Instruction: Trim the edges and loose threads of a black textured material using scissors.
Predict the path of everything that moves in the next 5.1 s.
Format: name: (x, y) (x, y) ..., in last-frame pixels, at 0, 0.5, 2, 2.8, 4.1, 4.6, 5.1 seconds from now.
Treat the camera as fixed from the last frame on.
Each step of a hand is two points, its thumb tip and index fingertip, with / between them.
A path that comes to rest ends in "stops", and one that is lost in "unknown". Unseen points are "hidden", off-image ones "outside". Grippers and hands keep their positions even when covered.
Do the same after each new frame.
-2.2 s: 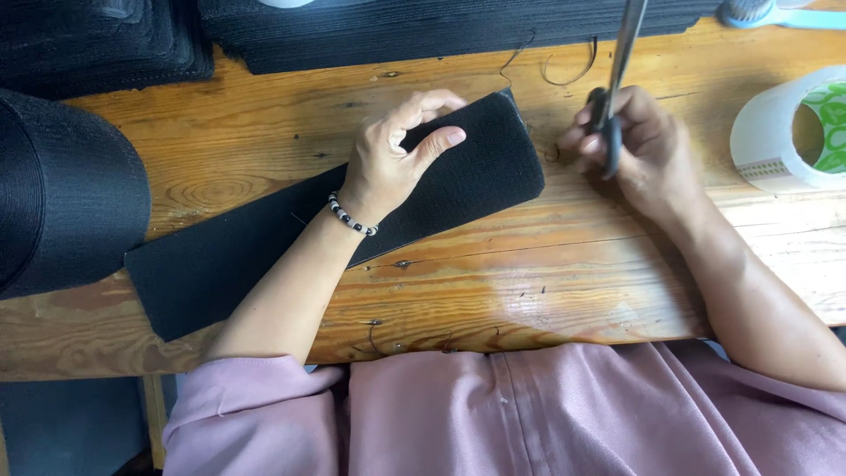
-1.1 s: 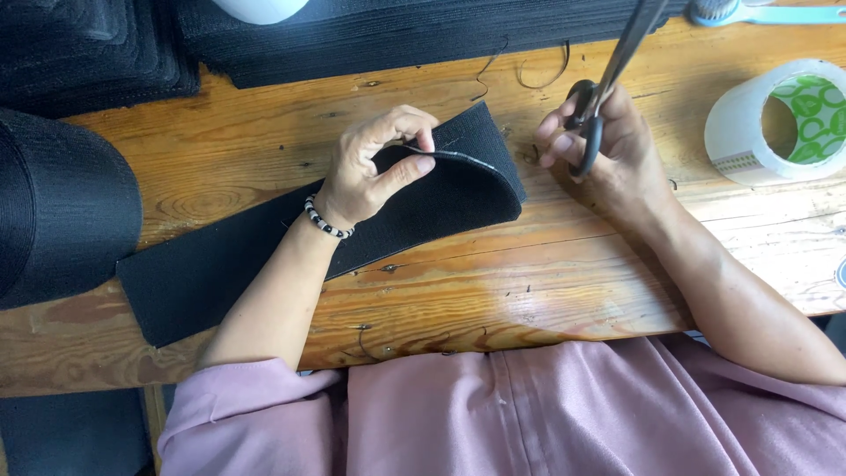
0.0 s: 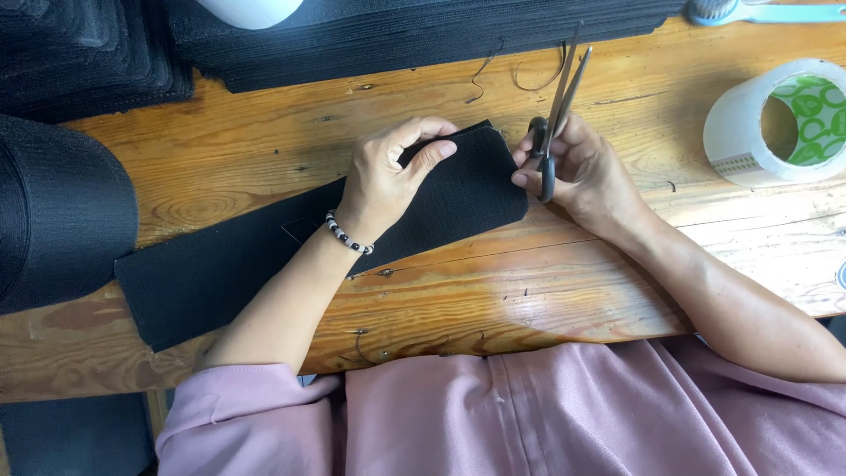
black textured fabric strips: (330, 234) (333, 233) (350, 244) (355, 245) (373, 228) (387, 223) (389, 223)
black-handled scissors: (551, 128) (551, 128) (542, 112) (543, 111) (544, 104) (548, 96) (554, 87)
left hand: (453, 141)/(455, 129) (452, 138)/(457, 130) (455, 123)/(454, 127) (459, 126)/(448, 132) (452, 115)/(434, 116) (451, 113)/(436, 116) (458, 117)/(436, 116)
right hand: (515, 179)/(526, 142) (512, 176)/(526, 143) (508, 151)/(532, 121) (514, 150)/(539, 121) (518, 147)/(542, 121) (528, 135)/(559, 109) (528, 135)/(561, 107)

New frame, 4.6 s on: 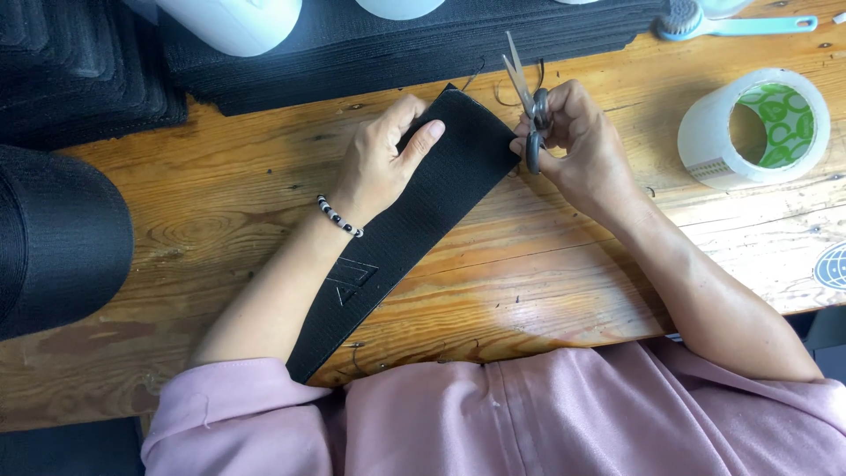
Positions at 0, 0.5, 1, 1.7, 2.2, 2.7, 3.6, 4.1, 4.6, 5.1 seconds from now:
black-handled scissors: (529, 108) (535, 100) (559, 83) (539, 105) (518, 127) (506, 140) stops
left hand: (438, 127)/(423, 130) (444, 131)/(423, 130) (441, 126)/(421, 126) (412, 110)/(395, 110) (400, 109)/(389, 105) (391, 105)/(376, 104) (397, 111)/(384, 109) stops
right hand: (512, 146)/(540, 121) (513, 145)/(542, 119) (528, 134)/(551, 108) (515, 156)/(531, 143) (509, 174)/(516, 173) (498, 188)/(511, 188) stops

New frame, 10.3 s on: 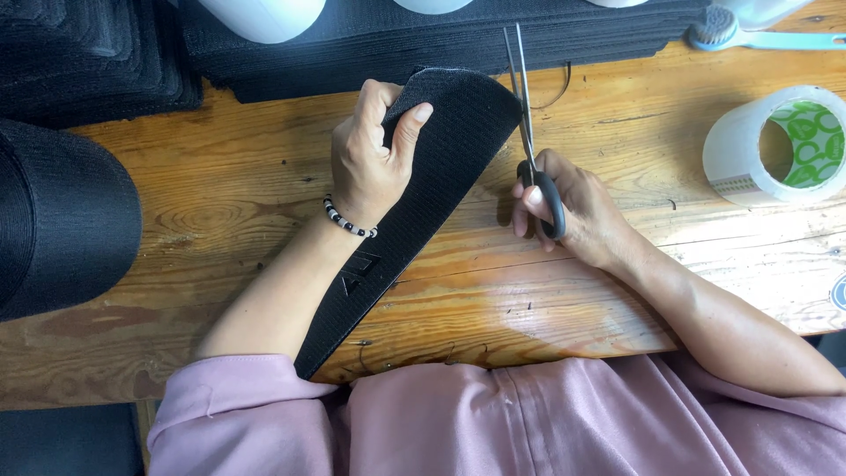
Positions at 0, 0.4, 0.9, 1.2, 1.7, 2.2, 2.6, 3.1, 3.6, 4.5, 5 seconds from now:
black textured fabric strips: (389, 225) (389, 225) (388, 226) (388, 225) (388, 225) (390, 227) (392, 228) (392, 228) (392, 228) (394, 233) (401, 271)
black-handled scissors: (527, 143) (529, 144) (527, 144) (534, 140) (527, 148) (528, 146) (527, 144) (527, 144) (528, 143) (589, 114) (564, 116)
left hand: (420, 107)/(406, 108) (421, 107)/(407, 104) (421, 107)/(405, 107) (417, 106)/(403, 105) (420, 107)/(406, 106) (422, 108)/(412, 100) (424, 109)/(412, 106) (424, 110)/(411, 105) (424, 110)/(412, 106) (442, 121)/(421, 122) (490, 178)/(472, 166)
right hand: (524, 190)/(527, 196) (522, 189)/(527, 198) (515, 190)/(534, 199) (521, 190)/(534, 190) (523, 196)/(524, 201) (517, 192)/(530, 197) (514, 194)/(539, 196) (513, 194)/(537, 196) (510, 195)/(538, 198) (545, 159)/(554, 140) (539, 175)/(550, 161)

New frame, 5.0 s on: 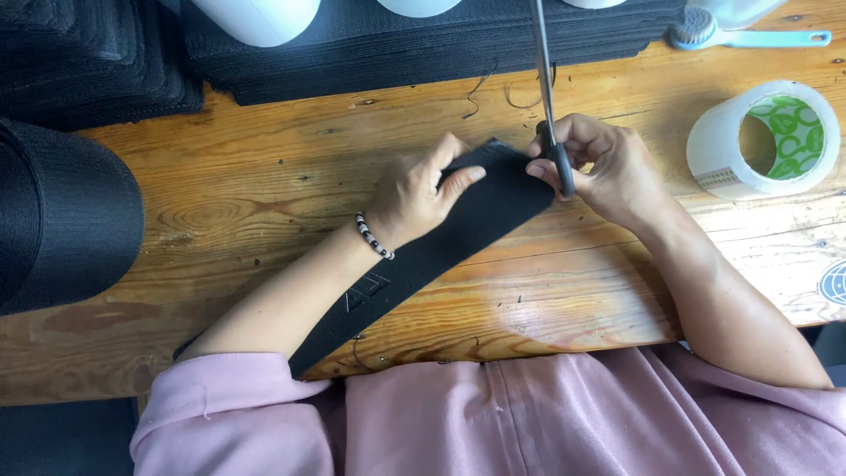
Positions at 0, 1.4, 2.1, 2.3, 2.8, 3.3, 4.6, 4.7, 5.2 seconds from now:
black textured fabric strips: (394, 264) (363, 273) stops
black-handled scissors: (549, 112) (552, 155) (543, 165) (541, 167) (538, 166) (539, 165) (541, 166) (554, 157) (542, 166)
right hand: (527, 170)/(537, 157) (584, 204)/(572, 182) (568, 218)/(581, 170) (567, 217)/(581, 175) (560, 217)/(579, 173) (561, 215)/(580, 173) (563, 207)/(595, 181) (574, 194)/(594, 183) (565, 218)/(577, 173)

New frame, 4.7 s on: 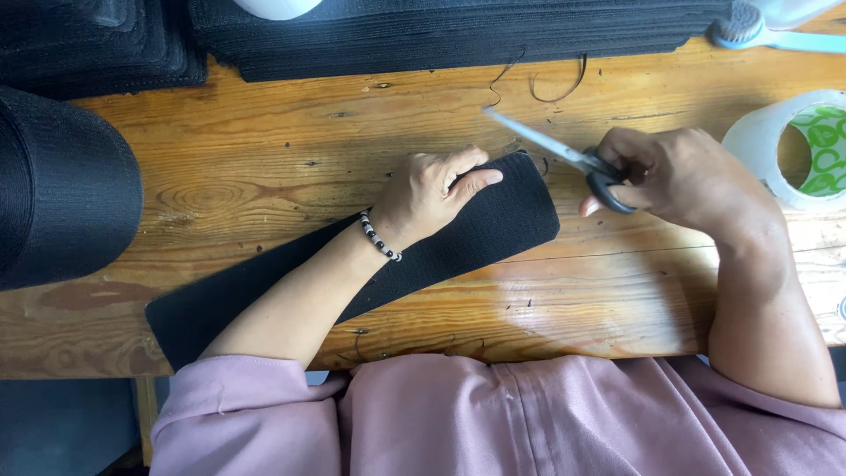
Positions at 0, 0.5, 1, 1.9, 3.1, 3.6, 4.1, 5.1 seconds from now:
black textured fabric strips: (370, 271) (370, 271) (370, 271) (370, 271) (369, 271) (369, 273) (381, 252) (296, 174)
black-handled scissors: (576, 159) (563, 167) (560, 167) (561, 169) (567, 167) (577, 128) (568, 126) (601, 135)
left hand: (496, 179)/(485, 161) (494, 179)/(489, 162) (495, 179)/(488, 167) (495, 178)/(490, 167) (493, 180)/(487, 161) (493, 177)/(486, 157) (511, 151)/(498, 135) outside/(186, 60)
right hand: (595, 199)/(618, 189) (583, 224)/(599, 176) (581, 224)/(601, 179) (582, 223)/(609, 186) (589, 225)/(599, 179) (598, 169)/(605, 152) (546, 183)/(565, 174) (637, 173)/(666, 121)

